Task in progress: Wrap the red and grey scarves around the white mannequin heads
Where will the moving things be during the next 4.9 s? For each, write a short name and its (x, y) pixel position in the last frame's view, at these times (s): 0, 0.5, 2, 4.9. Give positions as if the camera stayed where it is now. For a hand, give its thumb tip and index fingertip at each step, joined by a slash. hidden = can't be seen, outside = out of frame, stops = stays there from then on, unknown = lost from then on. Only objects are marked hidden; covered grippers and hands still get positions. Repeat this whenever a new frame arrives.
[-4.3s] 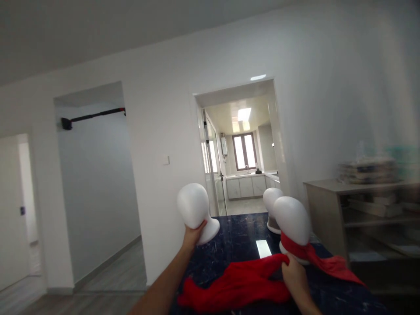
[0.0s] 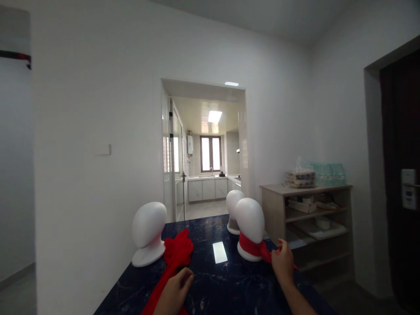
white mannequin head: (250, 222) (250, 222) (211, 247) (114, 263)
coral red scarf: (262, 250) (260, 253) outside (264, 288)
left hand: (194, 276)/(193, 284) (195, 283)/(194, 292) (214, 280)/(206, 249) (118, 291)/(115, 277)
right hand: (274, 249)/(277, 241) (260, 254)/(261, 248) (235, 287)/(229, 278) (265, 255)/(260, 252)

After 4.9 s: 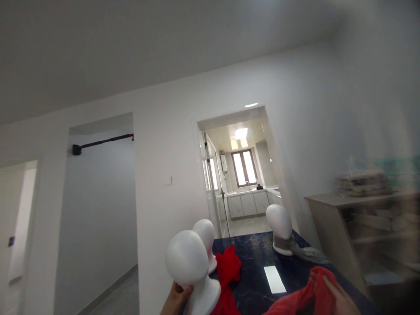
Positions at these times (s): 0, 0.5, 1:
white mannequin head: (188, 262) (187, 273) (186, 275)
coral red scarf: (307, 297) (302, 297) (295, 307)
left hand: (193, 284)/(189, 275) (184, 300)/(180, 282) (200, 300)/(182, 289)

